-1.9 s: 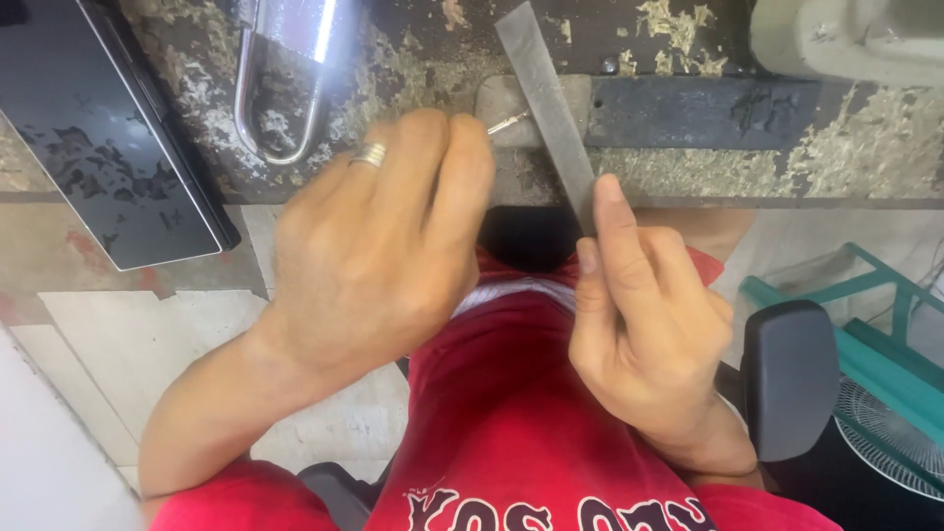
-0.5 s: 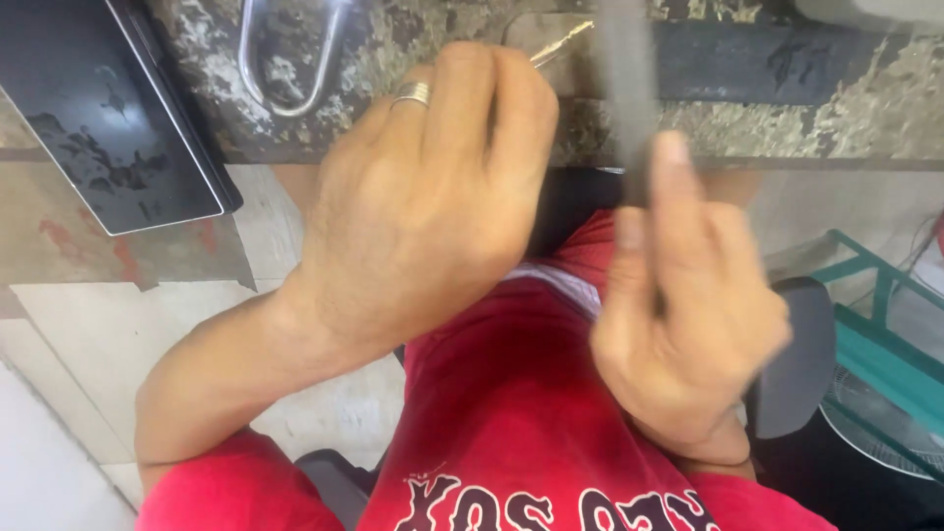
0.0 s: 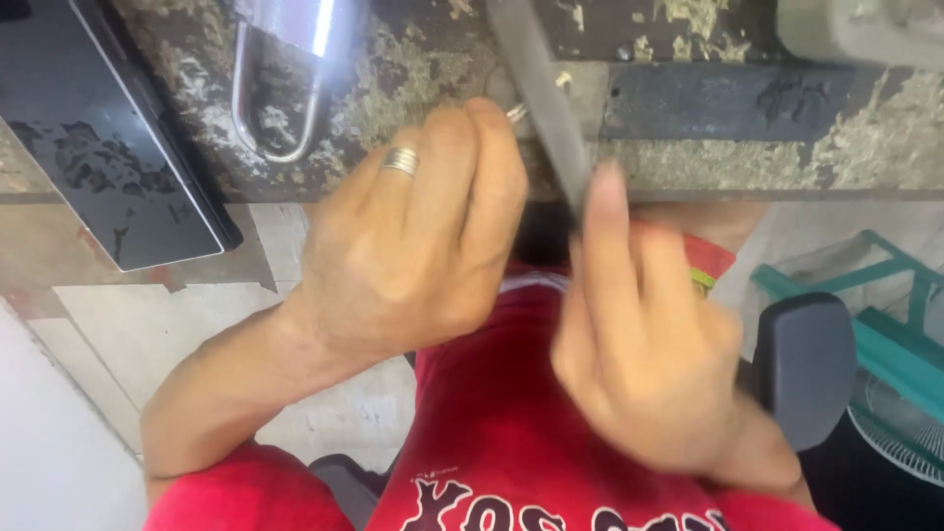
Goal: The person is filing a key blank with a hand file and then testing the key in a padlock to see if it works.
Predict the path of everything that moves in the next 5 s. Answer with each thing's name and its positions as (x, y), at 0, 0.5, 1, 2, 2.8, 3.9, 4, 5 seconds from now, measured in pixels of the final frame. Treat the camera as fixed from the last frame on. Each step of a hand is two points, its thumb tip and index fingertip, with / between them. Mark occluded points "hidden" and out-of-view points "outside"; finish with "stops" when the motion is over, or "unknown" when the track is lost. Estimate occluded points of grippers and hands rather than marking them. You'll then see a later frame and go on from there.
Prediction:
flat metal file with black handle: (568, 159) (569, 220) (541, 97) (563, 78) (566, 154) (571, 137) (573, 133) (570, 218)
metal key blank: (518, 112) (540, 74) (509, 93) (522, 90) (511, 110) (506, 130) (508, 129) (551, 93)
left hand: (480, 147)/(490, 113) (470, 99)/(474, 93) (486, 105)/(475, 85) (475, 92)/(479, 86) (474, 130)/(473, 102) (514, 166)/(472, 118) (463, 154)/(475, 133) (470, 137)/(486, 118)
right hand: (586, 239)/(615, 185) (592, 295)/(610, 240) (568, 198)/(584, 119) (586, 173)/(601, 95) (583, 246)/(611, 169) (595, 231)/(614, 171) (598, 228)/(614, 167) (597, 292)/(611, 231)

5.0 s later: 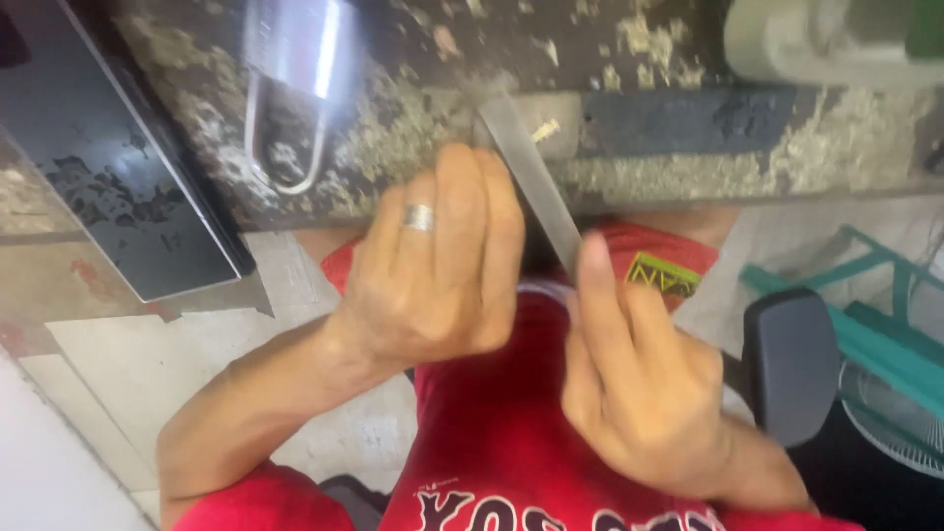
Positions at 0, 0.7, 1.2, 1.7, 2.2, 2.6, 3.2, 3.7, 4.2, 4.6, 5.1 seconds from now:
flat metal file with black handle: (562, 236) (537, 162) (574, 165) (573, 236) (550, 118) (579, 164) (684, 99) (716, 192) stops
metal key blank: (540, 134) (510, 157) (511, 156) (544, 136) (516, 159) (517, 167) (515, 177) (586, 252) (702, 260) (693, 264) (673, 313)
steel padlock: (292, 77) (292, 77) (292, 77) (292, 77) (292, 77) (292, 77) (292, 77) (292, 77) (313, 51) (284, 111) (511, 297)
left hand: (473, 174)/(485, 155) (493, 200)/(488, 157) (476, 169)/(479, 159) (474, 178)/(484, 157) (488, 179)/(486, 161) (486, 190)/(482, 168) (447, 208)/(469, 219) (560, 308)/(585, 269) (368, 68)/(273, 51) (352, 157)/(269, 134) (573, 335)/(555, 298)
right hand: (590, 301)/(599, 247) (557, 244)/(587, 188) (603, 251)/(619, 189) (598, 302)/(609, 250) (572, 193)/(583, 133) (593, 239)/(615, 175) (608, 105)/(638, 35) (568, 312)/(587, 281) (722, 277)/(743, 261) (732, 279)/(737, 254) (696, 319)/(715, 309)

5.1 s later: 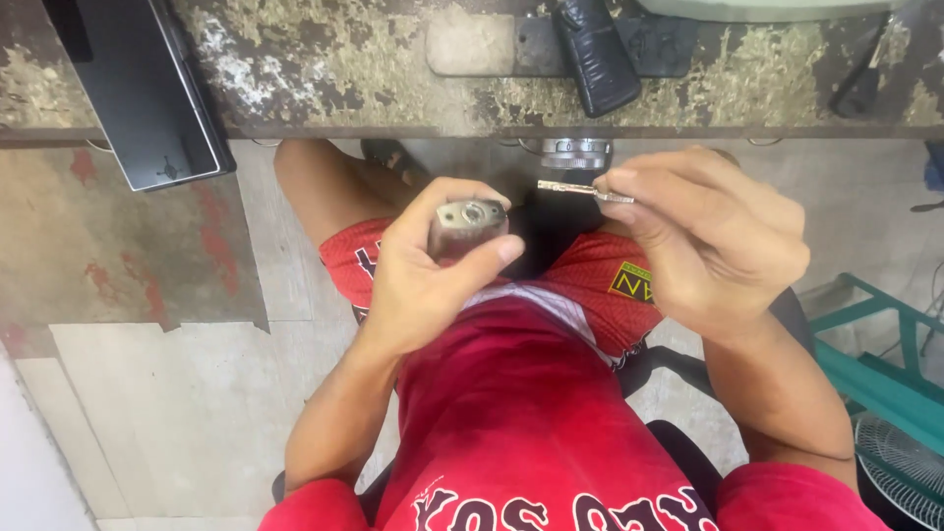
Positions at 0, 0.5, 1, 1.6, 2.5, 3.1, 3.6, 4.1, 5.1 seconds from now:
metal key blank: (587, 190) (583, 246) (556, 284) (543, 304) (509, 266) (509, 256) (508, 250) (497, 261) (524, 246)
steel padlock: (468, 227) (508, 262) (494, 282) (501, 281) (492, 275) (500, 273) (498, 263) (485, 258) (496, 248)
left hand: (514, 242)/(499, 207) (568, 253)/(550, 225) (557, 262)/(525, 249) (550, 243)/(518, 250) (513, 217)/(495, 238) (515, 250)/(504, 229) (507, 229)/(503, 219) (507, 272)/(500, 255) (531, 294)/(521, 255)
right hand: (608, 197)/(620, 180) (616, 246)/(613, 231) (592, 276)/(585, 276) (577, 311)/(571, 301) (538, 262)/(517, 256) (520, 247)/(524, 287) (523, 246)/(523, 282) (509, 270)/(513, 261) (535, 254)/(536, 245)

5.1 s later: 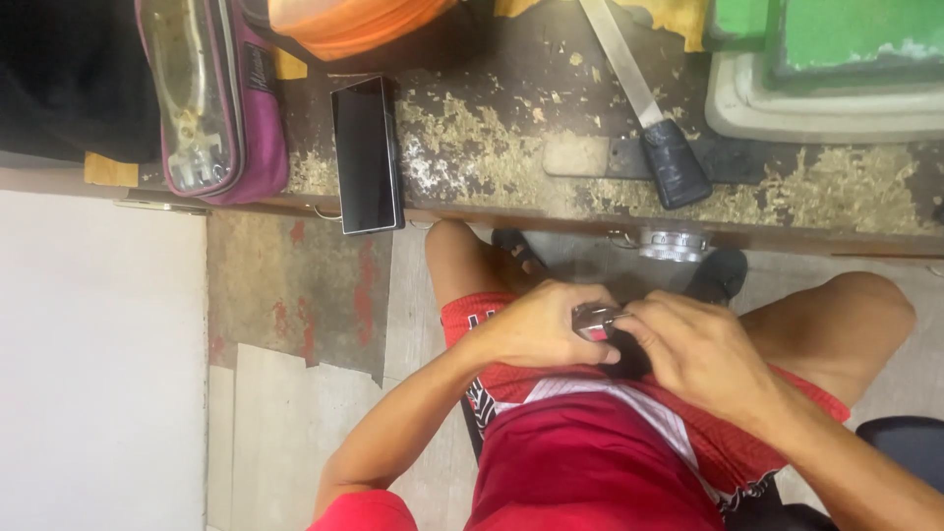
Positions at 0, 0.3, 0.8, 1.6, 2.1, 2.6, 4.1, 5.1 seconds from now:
metal key blank: (617, 317) (635, 335) (680, 334) (674, 324) (642, 351) (612, 376) (657, 351) (662, 346)
steel padlock: (593, 320) (616, 336) (647, 337) (647, 330) (626, 346) (595, 376) (631, 358) (639, 334)
left hand: (617, 360)/(613, 326) (620, 339)/(609, 320) (652, 350)/(650, 331) (665, 336)/(662, 321) (637, 371)/(630, 361) (585, 384)/(586, 380) (621, 368)/(642, 352) (646, 328)/(645, 304)
right hand: (625, 325)/(628, 319) (650, 337)/(669, 365) (680, 341)/(701, 352) (680, 325)/(681, 333) (663, 344)/(658, 346) (617, 385)/(625, 383) (695, 380)/(661, 360) (665, 340)/(653, 368)

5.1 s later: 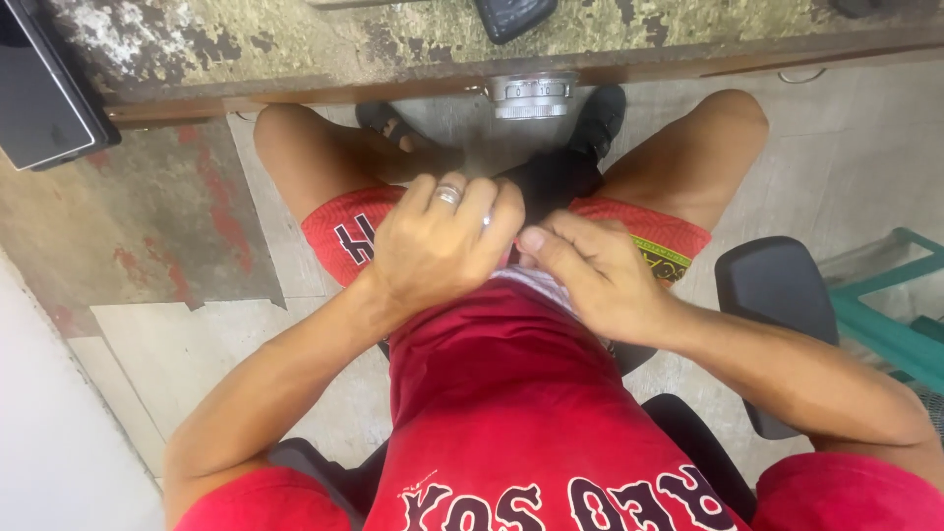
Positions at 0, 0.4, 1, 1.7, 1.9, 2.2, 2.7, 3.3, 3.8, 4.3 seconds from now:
metal key blank: (527, 240) (531, 235) (527, 218) (544, 212) (544, 210) (547, 194) (536, 211) (555, 201) (544, 225) (613, 236)
steel padlock: (501, 229) (509, 233) (512, 223) (530, 222) (533, 220) (520, 207) (525, 223) (523, 215) (517, 231) (433, 235)
left hand: (507, 221)/(505, 187) (500, 238)/(518, 199) (499, 207)/(506, 182) (504, 204)/(522, 177) (518, 195)/(524, 173) (512, 195)/(517, 178) (503, 202)/(515, 192) (524, 208)/(522, 181) (528, 242)/(527, 231) (429, 245)/(437, 237)
right hand: (531, 230)/(524, 264) (556, 250)/(535, 224) (538, 208)/(530, 242) (551, 186)/(554, 237) (551, 184)/(551, 235) (550, 193)/(547, 198) (546, 199)/(550, 230) (554, 207)/(547, 206) (546, 227)/(544, 227) (655, 246)/(648, 249)

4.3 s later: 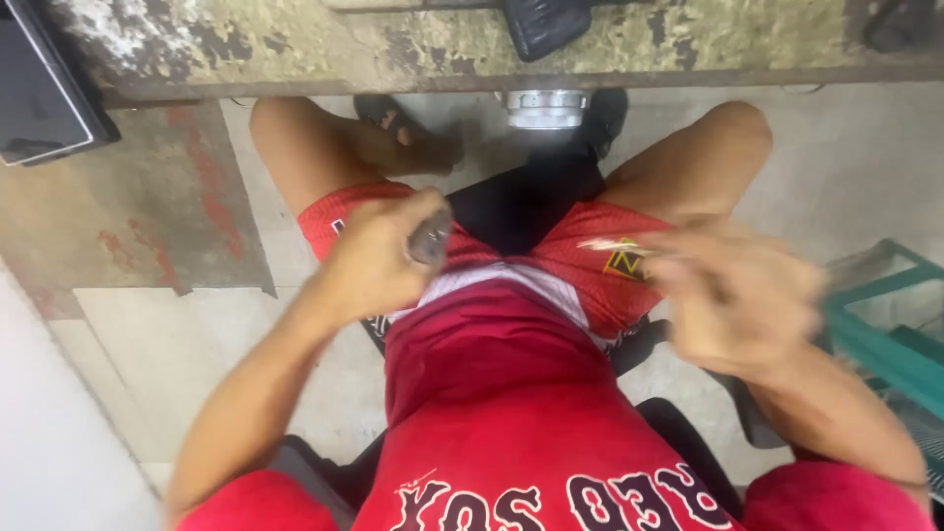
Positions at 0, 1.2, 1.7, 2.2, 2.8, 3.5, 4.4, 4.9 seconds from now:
metal key blank: (617, 246) (554, 275) (563, 281) (552, 259) (564, 288) (640, 247) (612, 236) (616, 218)
steel padlock: (429, 239) (537, 268) (544, 266) (534, 254) (545, 284) (457, 227) hidden hidden
left hand: (425, 249)/(433, 241) (564, 237)/(562, 243) (566, 242)/(575, 244) (558, 233)/(567, 231) (573, 267)/(560, 266) (466, 215)/(471, 210) unknown
right hand: (660, 258)/(652, 260) (582, 273)/(580, 269) (588, 288)/(583, 282) (599, 303)/(557, 262) (592, 294)/(572, 290) (661, 252)/(653, 232) (636, 264)/(629, 223) (634, 242)/(632, 206)

